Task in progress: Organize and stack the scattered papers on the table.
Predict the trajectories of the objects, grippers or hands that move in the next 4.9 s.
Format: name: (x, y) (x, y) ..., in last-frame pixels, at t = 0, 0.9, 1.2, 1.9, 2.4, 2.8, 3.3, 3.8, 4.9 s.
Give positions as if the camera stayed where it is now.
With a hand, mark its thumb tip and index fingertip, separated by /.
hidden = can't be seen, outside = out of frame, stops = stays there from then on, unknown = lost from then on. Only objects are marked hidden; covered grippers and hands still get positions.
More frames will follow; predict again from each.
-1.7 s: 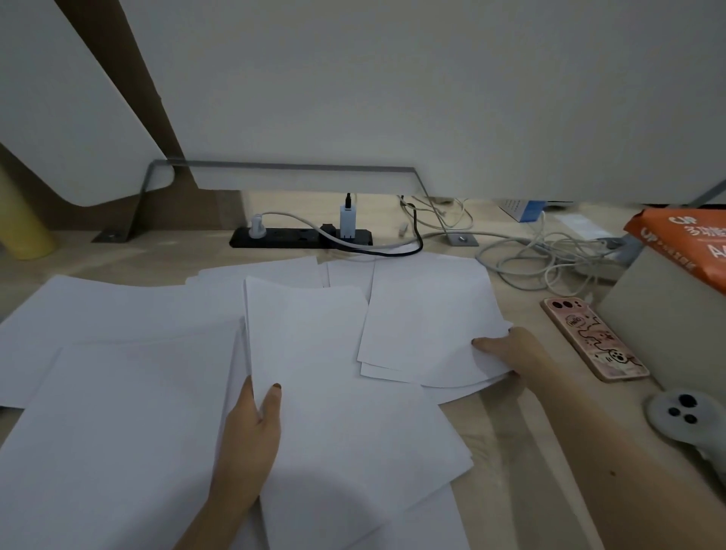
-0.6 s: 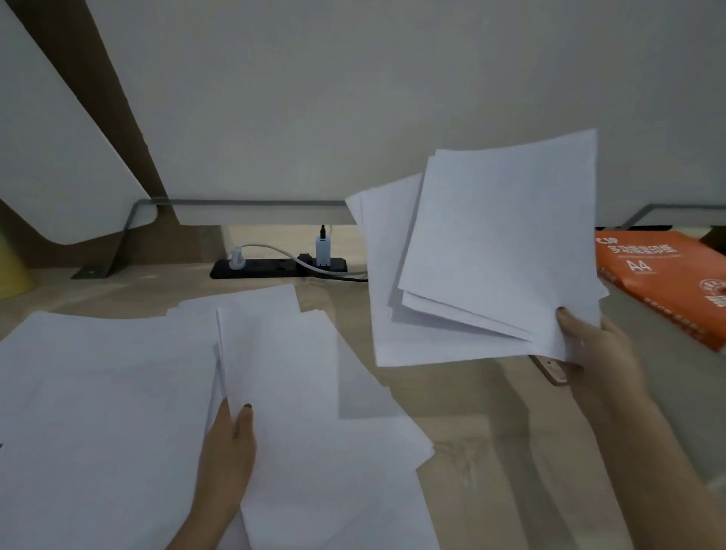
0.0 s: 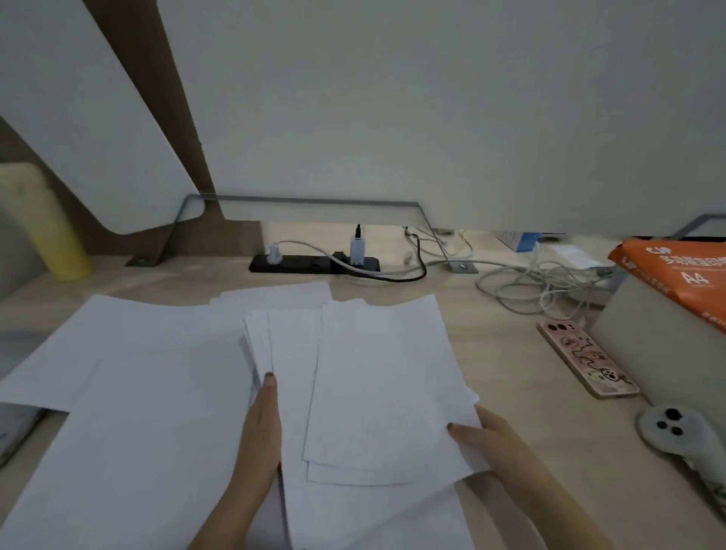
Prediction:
stack of white paper: (380, 391) (379, 421) (383, 415) (392, 344) (367, 365) (339, 354) (127, 477) (94, 506) (129, 419)
left hand: (276, 371)/(279, 364) (308, 368)/(315, 363) (340, 405)/(339, 401) (308, 338)/(308, 285) (320, 365)/(317, 305) (305, 354)/(300, 349) (89, 416)/(103, 399) (62, 456)/(78, 425) (124, 435)/(121, 372)
right hand: (442, 431)/(436, 415) (450, 416)/(440, 379) (457, 392)/(451, 380) (502, 347)/(455, 302) (472, 386)/(448, 339) (402, 377)/(401, 368) (230, 442)/(231, 422) (226, 474)/(235, 479) (271, 432)/(275, 375)

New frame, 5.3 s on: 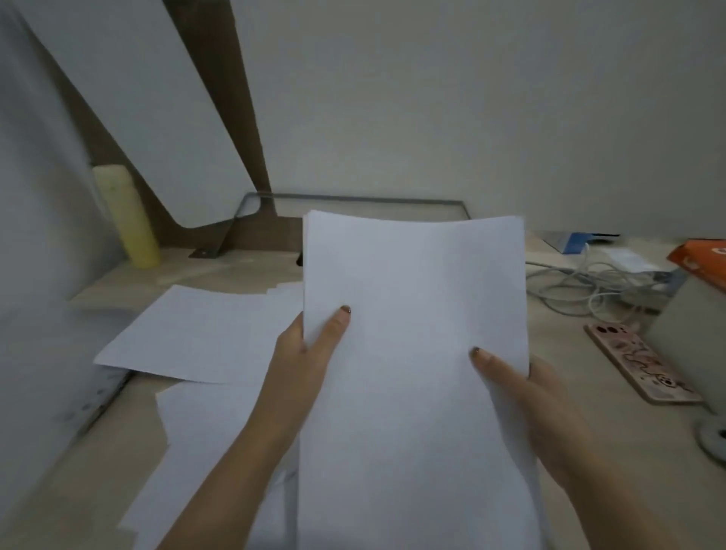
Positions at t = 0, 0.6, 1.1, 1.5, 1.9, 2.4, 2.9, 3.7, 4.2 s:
stack of white paper: (416, 380) (602, 454) (483, 385) stops
loose white paper sheets: (193, 335) (193, 335) (193, 335) (193, 335) (211, 339) (292, 371) (301, 398) (304, 376) (325, 435)
left hand: (345, 305)/(348, 296) (510, 413)/(510, 392) (427, 372)/(439, 358) (276, 382)/(243, 347) (252, 372)/(211, 394) (309, 377)/(317, 380) (258, 354)/(233, 329) (237, 336)/(215, 321) (246, 402)/(247, 386)
right hand: (472, 356)/(461, 350) (629, 422)/(624, 425) (564, 396)/(554, 375) (416, 394)/(413, 375) (372, 396)/(381, 389) (335, 408)/(322, 391) (332, 413)/(326, 382) (346, 361)/(337, 348) (341, 371)/(350, 371)

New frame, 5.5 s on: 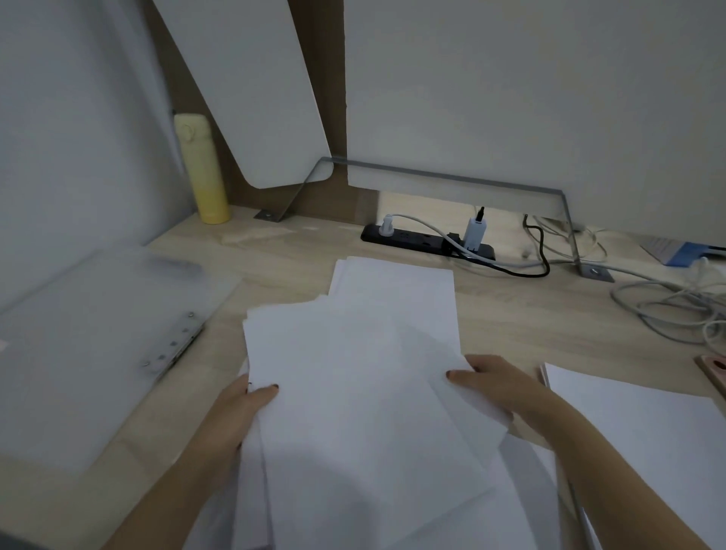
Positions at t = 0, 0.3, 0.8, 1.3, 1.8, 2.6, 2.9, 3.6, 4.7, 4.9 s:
stack of white paper: (652, 448) (652, 448) (652, 448) (652, 448) (652, 448) (652, 448) (652, 448) hidden (658, 488) (628, 453)
loose white paper sheets: (363, 420) (370, 417) (372, 351) (389, 305) (381, 339) (389, 300) (408, 280) (666, 490) (668, 491) hidden
left hand: (281, 386)/(290, 376) (303, 395)/(295, 383) (296, 330)/(299, 316) (324, 262)/(316, 226) (327, 281)/(332, 250) (348, 298)/(323, 269) (359, 313)/(329, 298) (567, 438)/(581, 412) (628, 447)/(564, 391) (535, 406)/(516, 365)
right hand: (444, 371)/(448, 384) (433, 369)/(435, 392) (474, 385)/(446, 361) (490, 345)/(444, 295) (481, 326)/(446, 285) (487, 323)/(452, 289) (455, 334)/(445, 325) outside (720, 488)/outside (625, 442)/(634, 405)

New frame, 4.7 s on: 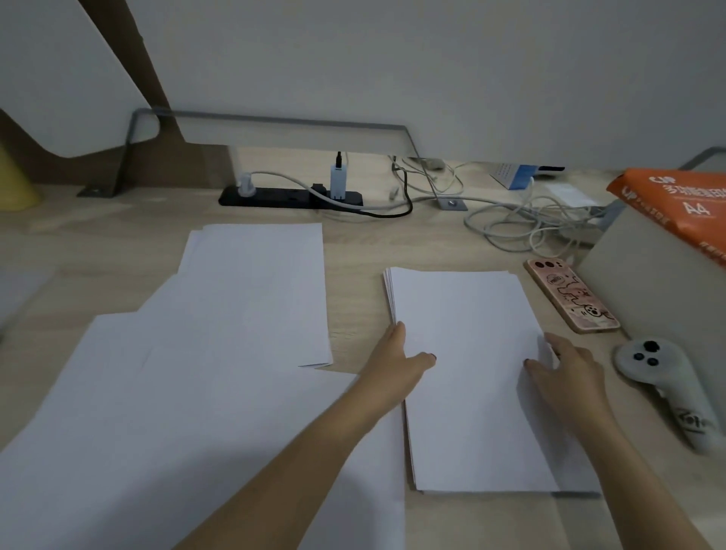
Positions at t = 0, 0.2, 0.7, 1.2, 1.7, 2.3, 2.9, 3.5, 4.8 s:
stack of white paper: (482, 374) (458, 352) stops
batch of white paper sheets: (181, 431) (181, 431) (160, 436) (111, 429) (109, 433) (90, 393) (207, 320) (142, 292) outside
few white paper sheets: (259, 284) (259, 284) (259, 284) (259, 284) (259, 284) (259, 284) (243, 228) hidden hidden
left hand: (447, 347)/(408, 313) (373, 332)/(362, 300) (79, 382)/(69, 361) (23, 408)/(43, 404) (96, 390)/(109, 416) (83, 385)/(95, 370) (183, 315)/(176, 302) (124, 288)/(106, 275) (119, 269)/(115, 264)
right hand: (529, 360)/(543, 336) (457, 344)/(465, 311) (292, 397)/(323, 358) (281, 368)/(276, 346) (274, 386)/(279, 356) (244, 334)/(235, 328) (310, 283)/(310, 281) (277, 293)/(257, 264) (229, 280)/(237, 267)

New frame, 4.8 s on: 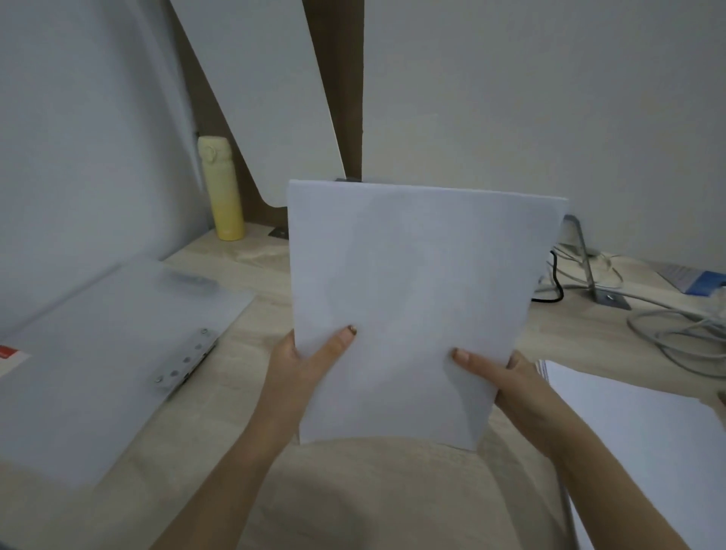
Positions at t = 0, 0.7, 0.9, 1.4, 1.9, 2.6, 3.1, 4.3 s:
stack of white paper: (652, 454) (654, 497) (654, 509) (655, 540) (535, 467) (475, 361) (464, 341) (449, 343)
batch of white paper sheets: (408, 312) (641, 481) (681, 522) hidden hidden hidden hidden hidden
left hand: (358, 326)/(348, 318) (558, 409)/(560, 392) (602, 435)/(602, 422) (582, 431)/(571, 432) (493, 394)/(493, 374) (417, 319)/(407, 284) (404, 344)/(400, 313) (351, 192)/(365, 167)
right hand: (465, 365)/(441, 342) (709, 434)/(691, 439) outside outside (619, 458)/(603, 444) (583, 405)/(526, 346) (573, 400)/(512, 339) (532, 416)/(479, 357)

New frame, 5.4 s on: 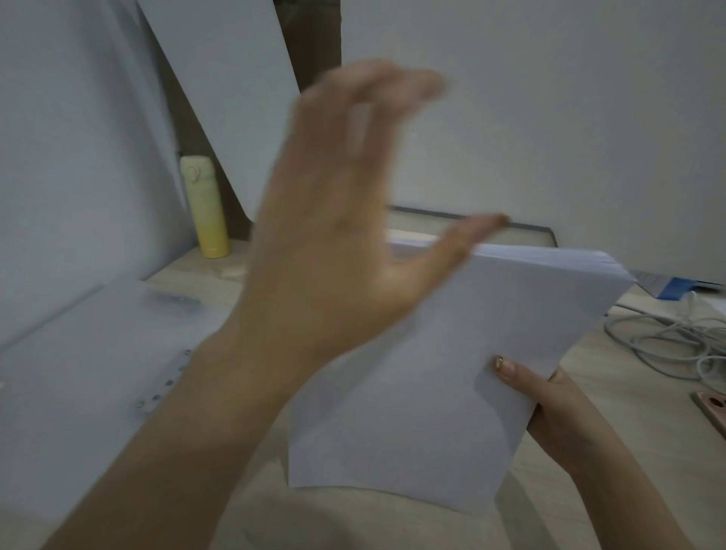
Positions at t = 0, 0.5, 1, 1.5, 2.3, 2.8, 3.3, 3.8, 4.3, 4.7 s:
stack of white paper: (437, 369) (425, 367) (409, 358) (424, 372) (423, 405) (420, 419) (392, 366) (421, 310) (416, 346) (457, 366)
left hand: (510, 198)/(446, 90) (541, 275)/(492, 248) (477, 261)/(448, 256) (322, 333)/(315, 321) (319, 406)/(331, 360) (302, 335)/(330, 369) (315, 335)/(316, 329) (341, 305)/(339, 272) (343, 346)/(333, 319) (370, 326)/(381, 317)
right hand: (529, 402)/(474, 345) (523, 403)/(473, 340) (462, 461)/(441, 426) (536, 363)/(518, 334) (529, 400)/(515, 376) (497, 395)/(478, 394) (460, 415)/(451, 381) (497, 345)/(478, 331) (468, 391)/(469, 356) (516, 365)/(494, 359)

